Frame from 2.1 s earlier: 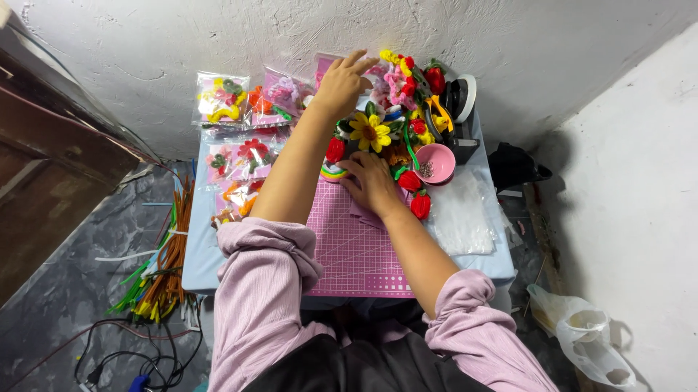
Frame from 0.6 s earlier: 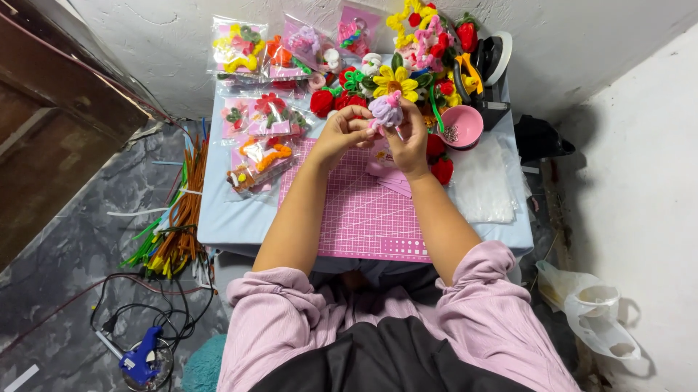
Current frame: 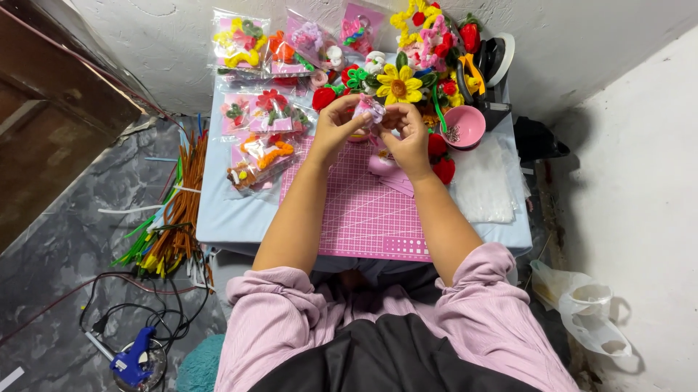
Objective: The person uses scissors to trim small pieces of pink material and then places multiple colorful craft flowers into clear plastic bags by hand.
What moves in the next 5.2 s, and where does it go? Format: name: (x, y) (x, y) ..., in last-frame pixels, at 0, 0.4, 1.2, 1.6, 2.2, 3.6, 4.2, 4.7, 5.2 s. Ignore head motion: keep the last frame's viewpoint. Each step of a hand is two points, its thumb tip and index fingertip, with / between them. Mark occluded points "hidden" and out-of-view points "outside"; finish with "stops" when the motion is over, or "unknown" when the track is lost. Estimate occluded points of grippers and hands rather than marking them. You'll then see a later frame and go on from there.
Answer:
lilac and pink pipe-cleaner flower: (369, 111) (353, 99) (369, 109) (374, 119) (374, 115) (369, 118) (364, 111) (368, 122) (361, 111)
left hand: (373, 113)/(368, 95) (349, 96)/(347, 82) (362, 100)/(366, 89) (380, 124)/(374, 102) (369, 113)/(369, 98) (366, 112)/(370, 100) (355, 97)/(362, 94) (366, 101)/(370, 91) (349, 97)/(349, 95)
right hand: (373, 127)/(386, 105) (391, 113)/(388, 110) (374, 134)/(372, 131) (379, 119)/(385, 105) (392, 120)/(389, 107) (372, 121)/(380, 102) (389, 111)/(386, 113) (374, 129)/(378, 112) (372, 125)/(375, 124)

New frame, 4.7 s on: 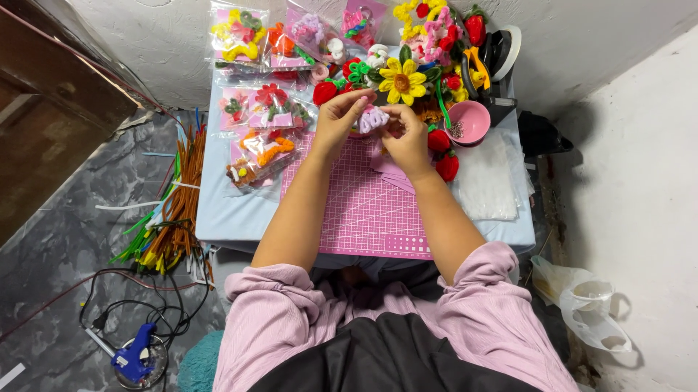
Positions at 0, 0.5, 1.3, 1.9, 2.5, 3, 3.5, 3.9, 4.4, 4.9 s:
lilac and pink pipe-cleaner flower: (371, 118) (363, 107) (372, 109) (374, 110) (375, 110) (377, 111) (379, 111) (384, 115) (383, 110) (381, 109)
left hand: (369, 96)/(373, 87) (351, 92)/(351, 90) (362, 99)/(365, 98) (364, 99)/(369, 95) (363, 101)/(366, 97) (369, 98)/(371, 94) (376, 106)/(375, 98) (382, 112)/(379, 102) (384, 114)/(381, 93) (381, 111)/(376, 103)

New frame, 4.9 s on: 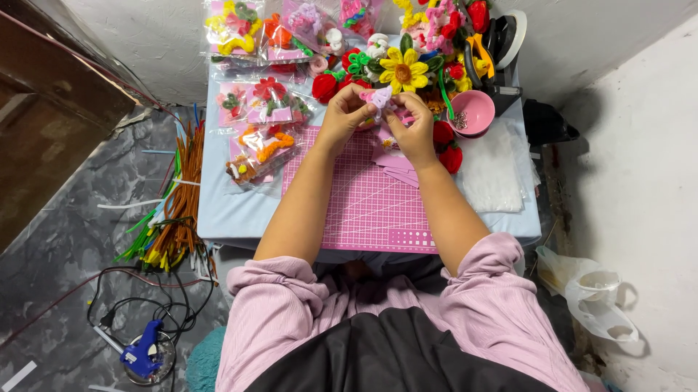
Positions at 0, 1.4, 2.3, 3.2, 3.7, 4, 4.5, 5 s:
lilac and pink pipe-cleaner flower: (381, 100) (377, 96) (385, 103) (387, 110) (378, 90) (396, 87) (370, 98) (356, 112)
left hand: (381, 103)/(376, 94) (376, 96)/(375, 81) (370, 96)/(377, 83) (374, 101)/(379, 90) (380, 101)/(351, 58) (371, 103)/(373, 82) (365, 91)/(354, 57) (342, 81)/(332, 46)
right hand: (382, 108)/(385, 104) (388, 101)/(386, 86) (374, 117)/(392, 81) (375, 114)/(387, 87) (384, 105)/(386, 87) (406, 93)/(408, 82) (382, 107)/(379, 99) (363, 130)/(384, 146)

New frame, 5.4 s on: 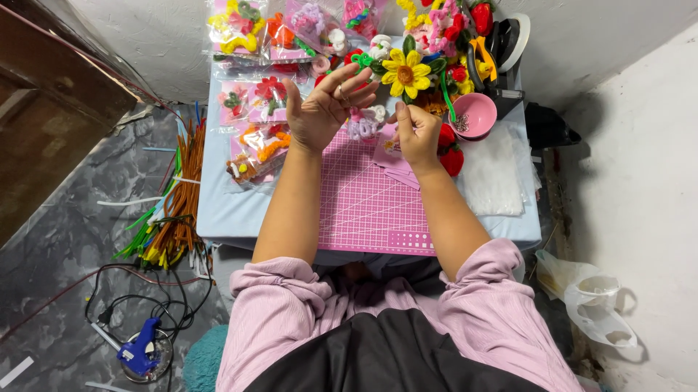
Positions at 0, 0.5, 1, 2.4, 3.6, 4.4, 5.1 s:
lilac and pink pipe-cleaner flower: (361, 125) (366, 125) (388, 116) (385, 100) (376, 95) (378, 97) (378, 103)
left hand: (285, 83)/(358, 68) (294, 82)/(363, 60) (358, 100)/(397, 76) (382, 105)/(381, 86) (384, 106)/(377, 87) (373, 94)/(376, 78) (379, 101)/(375, 88)
right hand: (399, 104)/(391, 128) (373, 126)/(380, 109) (394, 108)/(392, 108) (384, 108)/(398, 87) (381, 106)/(384, 105) (380, 110)/(386, 103) (369, 115)/(384, 85)

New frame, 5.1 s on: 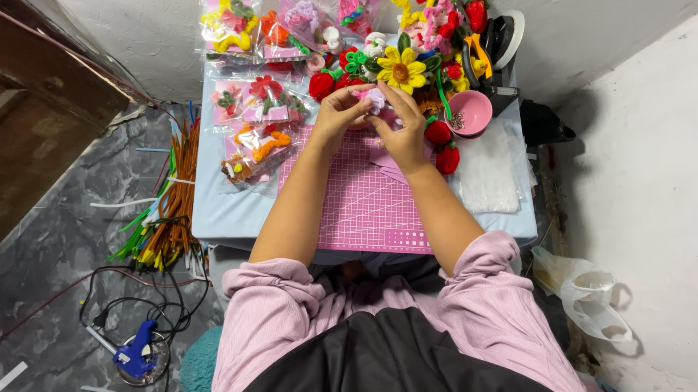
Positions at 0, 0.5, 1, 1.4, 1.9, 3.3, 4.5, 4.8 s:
left hand: (374, 100)/(370, 86) (374, 102)/(369, 87) (377, 103)/(371, 91) (374, 100)/(372, 92) (376, 100)/(372, 92) (377, 103)/(376, 93) (382, 106)/(374, 85) (385, 108)/(376, 88)
right hand: (363, 113)/(378, 83) (363, 114)/(372, 90) (365, 113)/(371, 95) (364, 117)/(370, 96) (364, 115)/(370, 98) (374, 108)/(380, 91) (378, 103)/(383, 84) (374, 109)/(381, 89)

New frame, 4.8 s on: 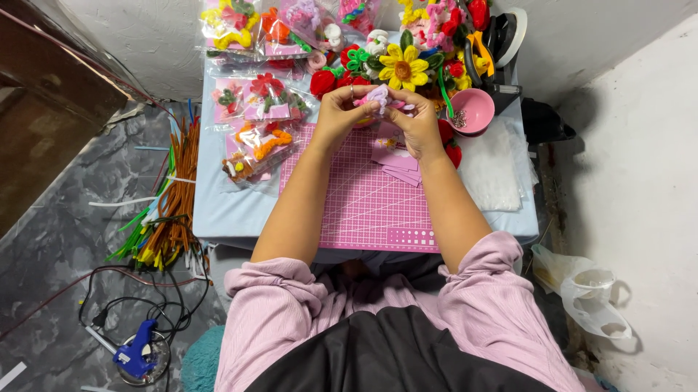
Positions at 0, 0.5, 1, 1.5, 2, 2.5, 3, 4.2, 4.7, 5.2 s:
left hand: (388, 106)/(379, 85) (372, 88)/(368, 73) (384, 101)/(378, 85) (381, 97)/(376, 88) (384, 106)/(376, 95) (378, 92)/(378, 81) (386, 109)/(381, 95) stops
right hand: (377, 107)/(383, 87) (375, 109)/(381, 87) (378, 109)/(386, 96) (380, 104)/(385, 97) (378, 108)/(386, 99) (377, 105)/(386, 89) (377, 108)/(385, 99) (387, 101)/(389, 104) stops

